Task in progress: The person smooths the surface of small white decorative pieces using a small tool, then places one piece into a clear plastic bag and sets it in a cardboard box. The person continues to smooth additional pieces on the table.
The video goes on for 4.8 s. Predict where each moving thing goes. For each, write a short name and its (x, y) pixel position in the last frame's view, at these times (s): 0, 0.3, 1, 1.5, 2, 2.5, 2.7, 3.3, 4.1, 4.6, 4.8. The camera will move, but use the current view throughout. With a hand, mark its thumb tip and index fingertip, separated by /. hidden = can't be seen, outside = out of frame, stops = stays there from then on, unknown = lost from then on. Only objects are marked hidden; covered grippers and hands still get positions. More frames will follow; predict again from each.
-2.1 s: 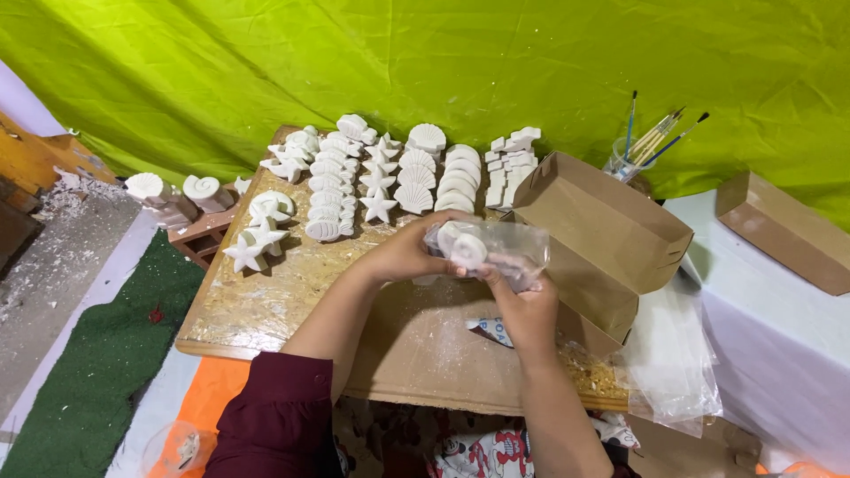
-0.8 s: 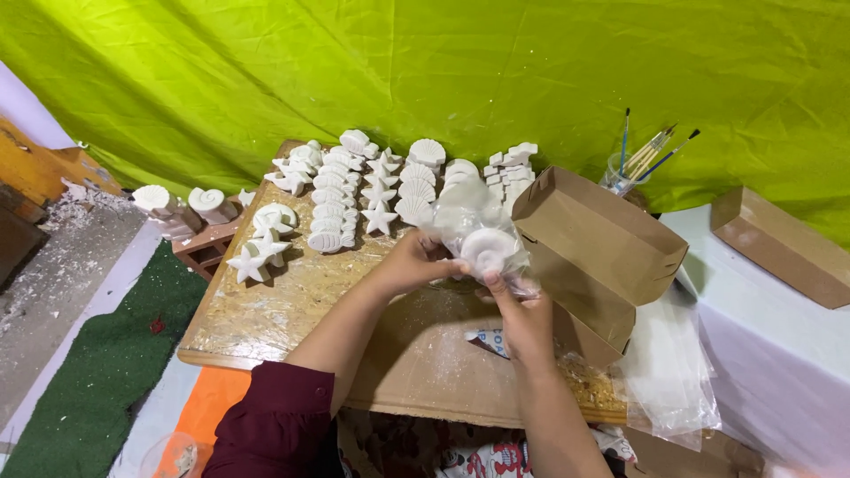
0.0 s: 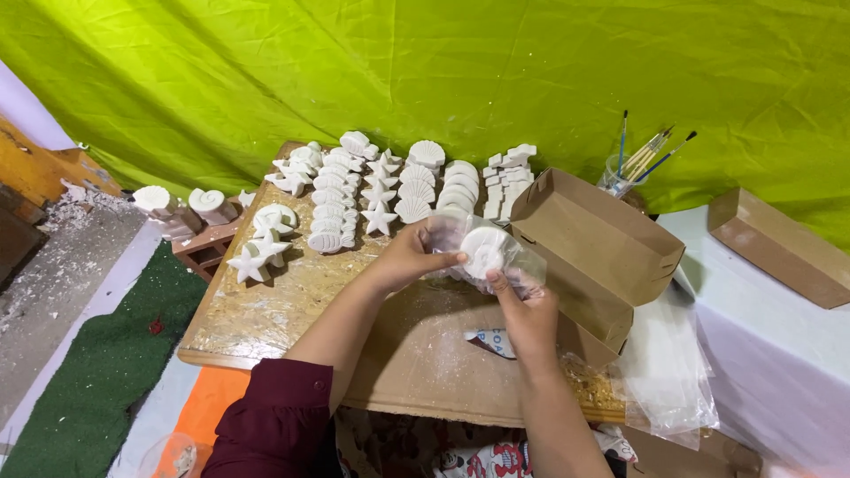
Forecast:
white spiral shell piece: (483, 252) (466, 259) (477, 333) (475, 283) (471, 288) (478, 301) (479, 309) (467, 289) (453, 315) (447, 322) (446, 323)
small clear plastic bag: (486, 252) (482, 262) (494, 318) (494, 250) (496, 264) (485, 273) (479, 287) (467, 279) (447, 338) (438, 341) (438, 339)
left hand: (458, 266)/(458, 231) (463, 269)/(467, 250) (465, 322)/(478, 310) (465, 248)/(473, 250) (466, 249)/(468, 246) (463, 268)/(465, 257) (468, 275)/(471, 257) (448, 247)/(452, 244) (407, 353)/(410, 361) (399, 350)/(402, 361) (399, 347)/(405, 354)
right hand: (485, 267)/(487, 276) (487, 277)/(492, 280) (516, 295)/(529, 283) (488, 282)/(499, 266) (465, 286)/(487, 305) (496, 285)/(504, 276) (488, 285)/(495, 280) (496, 267)/(491, 262) (457, 395)/(458, 379) (489, 357)/(485, 341) (508, 359)/(499, 347)

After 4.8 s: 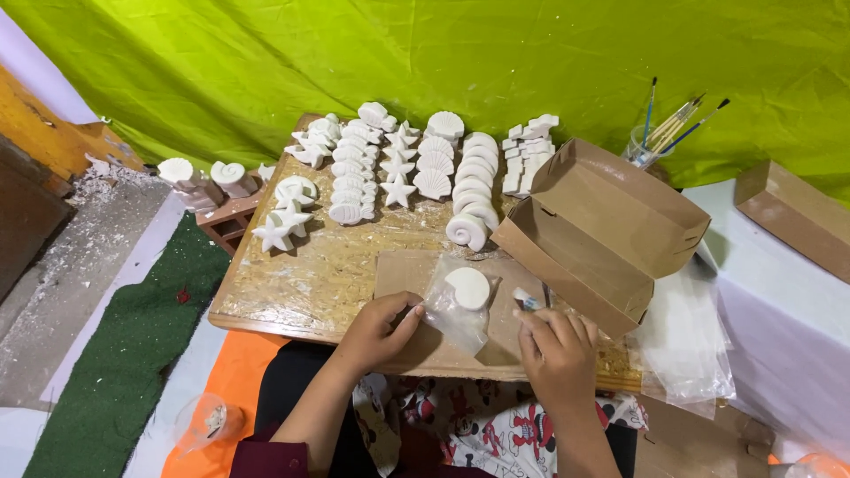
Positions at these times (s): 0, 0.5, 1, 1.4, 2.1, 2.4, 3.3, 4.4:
white spiral shell piece: (467, 288) (468, 289) (467, 289) (467, 289) (466, 289) (466, 290) (456, 321) (452, 318)
small clear plastic bag: (460, 304) (460, 305) (461, 306) (461, 305) (460, 305) (461, 298) (453, 321) (449, 318)
folded sandpaper with blue print: (527, 300) (547, 330) stops
left hand: (421, 310)/(426, 317) (420, 311)/(428, 311) (428, 317)/(431, 288) (425, 324)/(437, 311) (434, 338)/(442, 325) (436, 326)/(439, 318) (434, 315)/(438, 301) (425, 284)/(423, 281)
right hand: (527, 325)/(519, 313) (460, 365)/(472, 324) (481, 334)/(499, 299) (470, 336)/(467, 316) (458, 353)/(463, 330) (478, 338)/(470, 324) (483, 314)/(479, 310) (453, 349)/(450, 302)

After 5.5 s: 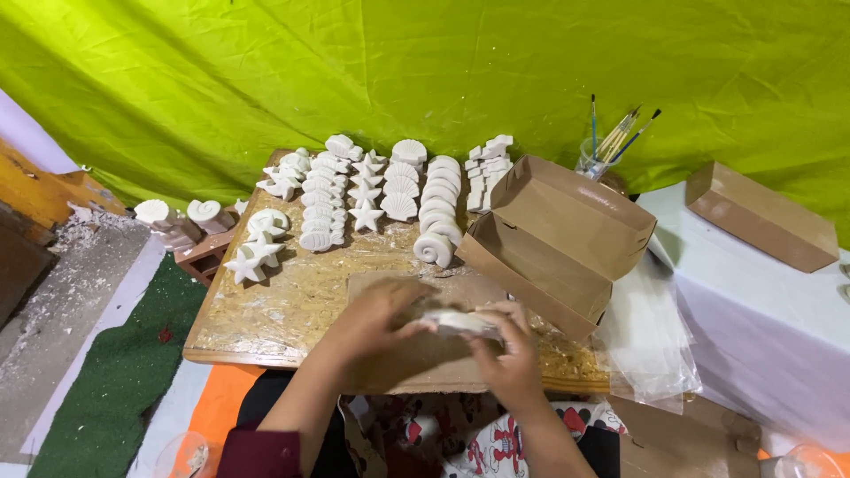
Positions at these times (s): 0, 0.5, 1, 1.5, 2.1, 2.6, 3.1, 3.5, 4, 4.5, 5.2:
white spiral shell piece: (461, 323) (569, 303) (517, 252) (498, 263) stops
small clear plastic bag: (461, 323) (568, 303) (519, 257) (499, 265) (494, 270) stops
white fish-shaped piece: (320, 240) (320, 240) (320, 240) (320, 240) (320, 240) (320, 240) (322, 229) (323, 218) (326, 204) (381, 266) (364, 270)
left hand: (435, 329)/(440, 298) (484, 279)/(485, 277) (476, 292)/(479, 288) (479, 297)/(484, 292) (458, 250)/(464, 249) (394, 222)/(372, 191) (364, 236)/(309, 204) (339, 243)/(291, 198) (311, 206)/(315, 192) (365, 225)/(400, 257) (365, 264)/(375, 263)
right hand: (467, 337)/(471, 320) (583, 307)/(594, 300) (519, 254)/(533, 243) (495, 269)/(509, 258) (500, 268)/(505, 249) (518, 353)/(535, 338) (499, 345)/(522, 327) (500, 345)/(511, 332) (502, 346)/(510, 327) (522, 343)/(515, 331) (520, 346)/(511, 334)

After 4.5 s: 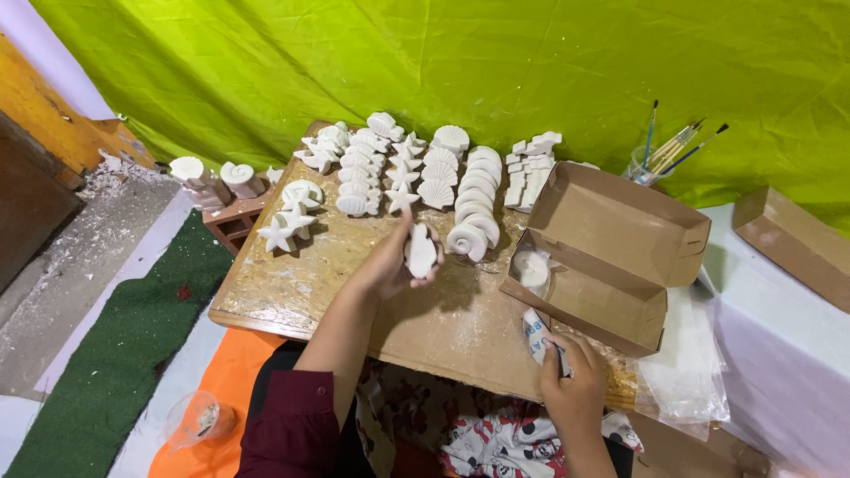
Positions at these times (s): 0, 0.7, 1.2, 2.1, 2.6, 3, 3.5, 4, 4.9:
folded sandpaper with blue print: (538, 337) (530, 341) (539, 340) (506, 309) (484, 323) (488, 320) (488, 322) (482, 332) (491, 326)
white fish-shaped piece: (420, 252) (401, 255) (460, 311) (462, 306) (458, 307) (462, 310) stops
left hand: (409, 209)/(440, 246) (403, 248)/(412, 249) (458, 291)/(480, 287) (470, 310)/(479, 288) (449, 298)/(462, 290) (453, 301)/(466, 290) (454, 301)/(466, 292) (453, 301)/(469, 293) (458, 297)/(475, 305)
right hand: (552, 349)/(545, 335) (549, 351)/(540, 338) (520, 354)/(530, 333) (508, 322)/(505, 305) (480, 337)/(462, 320) (475, 328)/(473, 318) (477, 332)/(467, 317) (472, 343)/(466, 332) (476, 339)/(473, 316)

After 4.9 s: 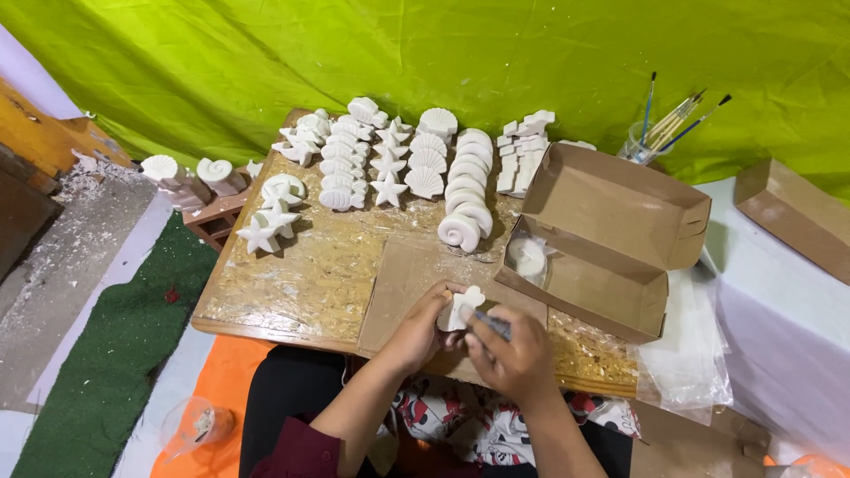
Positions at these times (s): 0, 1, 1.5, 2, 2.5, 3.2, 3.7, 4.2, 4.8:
folded sandpaper with blue print: (487, 321) (497, 314) (494, 317) (487, 325) (485, 324) (506, 308) (499, 312) (490, 321) (505, 307)
right hand: (472, 336)/(468, 313) (482, 325)/(482, 316) (476, 328)/(479, 318) (470, 337)/(464, 317) (467, 339)/(464, 316) (489, 318)/(495, 305) (484, 323)/(486, 306) (474, 332)/(470, 314) (493, 318)/(494, 304)

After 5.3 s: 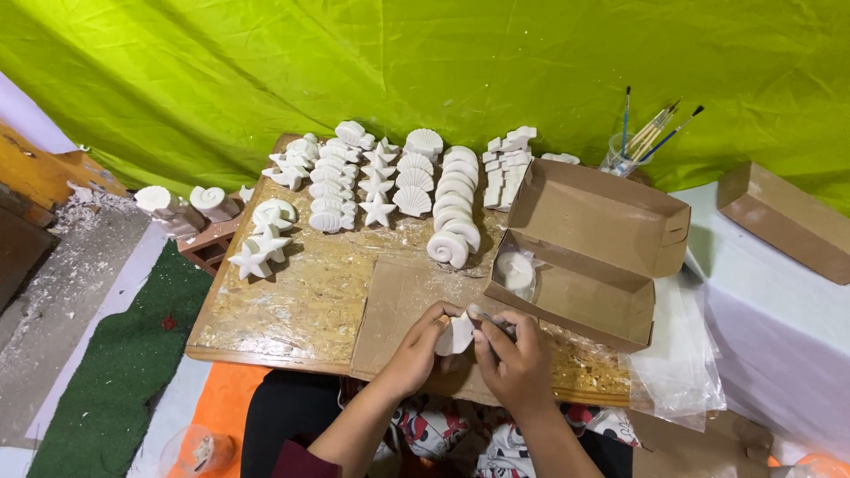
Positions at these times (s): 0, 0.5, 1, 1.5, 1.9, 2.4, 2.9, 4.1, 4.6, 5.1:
folded sandpaper with blue print: (491, 321) (482, 336) (485, 334) (492, 326) (496, 320) (491, 322) (489, 329) (521, 237) (506, 202) (495, 220)
white fish-shaped piece: (456, 333) (454, 335) (452, 334) (451, 334) (452, 330) (450, 330) (453, 325) (463, 256) (469, 226) (463, 219)
left hand: (447, 319)/(468, 325) (445, 319)/(466, 326) (446, 317)/(466, 327) (440, 316)/(462, 322) (442, 317)/(461, 320) (441, 317)/(458, 318) (444, 314)/(464, 312) (448, 245)/(469, 236) (458, 209)/(484, 195) (448, 202)/(477, 191)
right hand: (480, 333)/(483, 320) (464, 348)/(462, 328) (469, 345)/(472, 326) (480, 339)/(484, 327) (483, 332)/(487, 322) (479, 334)/(486, 322) (475, 340)/(480, 326) (510, 244)/(508, 235) (498, 216)/(492, 198) (479, 227)/(479, 219)

